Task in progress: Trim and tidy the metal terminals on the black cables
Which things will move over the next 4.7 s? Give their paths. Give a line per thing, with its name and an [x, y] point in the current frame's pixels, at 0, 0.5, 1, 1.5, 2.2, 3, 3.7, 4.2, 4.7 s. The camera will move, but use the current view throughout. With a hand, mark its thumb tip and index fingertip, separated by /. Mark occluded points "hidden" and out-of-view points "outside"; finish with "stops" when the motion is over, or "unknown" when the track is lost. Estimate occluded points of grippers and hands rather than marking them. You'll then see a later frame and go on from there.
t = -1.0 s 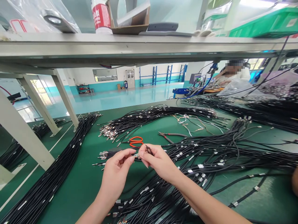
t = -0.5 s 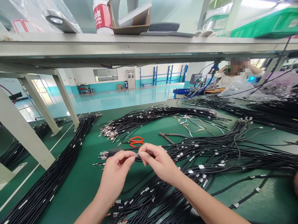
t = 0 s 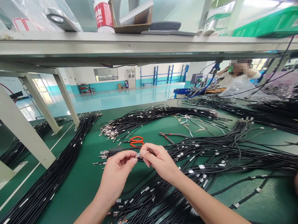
small black snips: [151, 151] [152, 154] [151, 154] [146, 156] [145, 155] [146, 155] [147, 151] [148, 155] [148, 152]
left hand: [138, 158]/[139, 154] [137, 158]/[139, 153] [136, 157]/[137, 153] [132, 158]/[135, 158] [134, 159]/[136, 157] [134, 157]/[134, 156] [137, 160]/[141, 161] [136, 160]/[140, 155] [135, 160]/[138, 159]
right hand: [140, 149]/[145, 160] [141, 151]/[145, 161] [141, 152]/[145, 161] [138, 155]/[141, 163] [137, 156]/[141, 164] [138, 154]/[141, 162] [138, 150]/[145, 163] stops

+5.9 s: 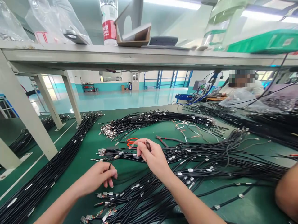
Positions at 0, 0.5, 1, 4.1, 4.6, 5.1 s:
small black snips: [149, 146] [111, 148] [6, 154] [140, 146] [144, 147] [147, 148]
black cable with metal terminal: [110, 166] [92, 157] outside hidden hidden hidden
right hand: [138, 142]/[135, 145] [115, 163]/[114, 161] outside [134, 144]/[132, 145] [140, 151]/[135, 149] [144, 145]/[139, 144]

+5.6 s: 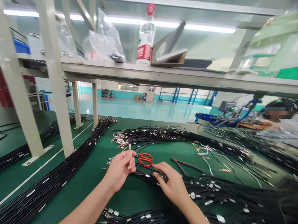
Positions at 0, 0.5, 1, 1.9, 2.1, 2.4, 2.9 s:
black cable with metal terminal: [129, 151] [150, 179] [148, 178] stops
left hand: [132, 150]/[135, 154] [151, 183]/[155, 191] [149, 182]/[149, 182] [149, 181]/[149, 185] [146, 181]/[148, 183] [147, 180]/[148, 181] [146, 180]/[148, 176]
right hand: [156, 172]/[151, 169] [152, 172]/[154, 181] [152, 172]/[153, 182] [152, 171]/[154, 181] [151, 175]/[151, 181] [150, 174]/[150, 179] [150, 174]/[152, 180]

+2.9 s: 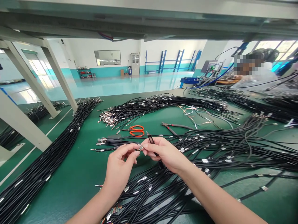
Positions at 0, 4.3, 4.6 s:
small black snips: [152, 142] [127, 141] [142, 145]
black cable with metal terminal: hidden [92, 148] [103, 126]
left hand: [139, 152]/[141, 147] [81, 149]/[91, 150] [107, 129]/[116, 137]
right hand: [142, 145]/[145, 150] [129, 137]/[122, 139] [135, 141]/[131, 143]

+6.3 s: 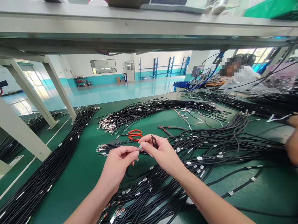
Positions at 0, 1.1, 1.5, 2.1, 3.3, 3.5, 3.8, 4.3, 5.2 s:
right hand: [141, 142]/[140, 144] [142, 143]/[144, 148] [142, 143]/[146, 150] [142, 143]/[145, 151] [142, 145]/[146, 152] [141, 146]/[146, 154] [142, 144]/[146, 152] stops

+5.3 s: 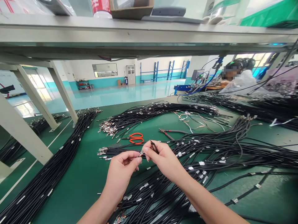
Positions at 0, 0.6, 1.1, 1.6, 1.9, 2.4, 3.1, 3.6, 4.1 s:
small black snips: [155, 148] [156, 146] [148, 162] hidden hidden hidden [157, 147] stops
black cable with metal terminal: [141, 154] [142, 153] [122, 154] [135, 206] hidden hidden hidden hidden hidden
black cable with metal terminal: hidden hidden hidden hidden hidden hidden [127, 145] [144, 154] [143, 151]
left hand: [143, 158]/[142, 154] [144, 159]/[145, 158] [120, 144]/[122, 147] [94, 172]/[97, 170] [137, 223]/[138, 193] [131, 221]/[139, 205] [131, 142]/[134, 151] [144, 154]/[147, 159] [143, 155]/[143, 150]
right hand: [144, 147]/[147, 156] [144, 146]/[147, 154] [141, 164]/[137, 167] [154, 186]/[151, 195] [145, 174]/[142, 178] [143, 152]/[141, 156] [145, 146]/[144, 147] [144, 145]/[145, 152] [145, 144]/[147, 151]

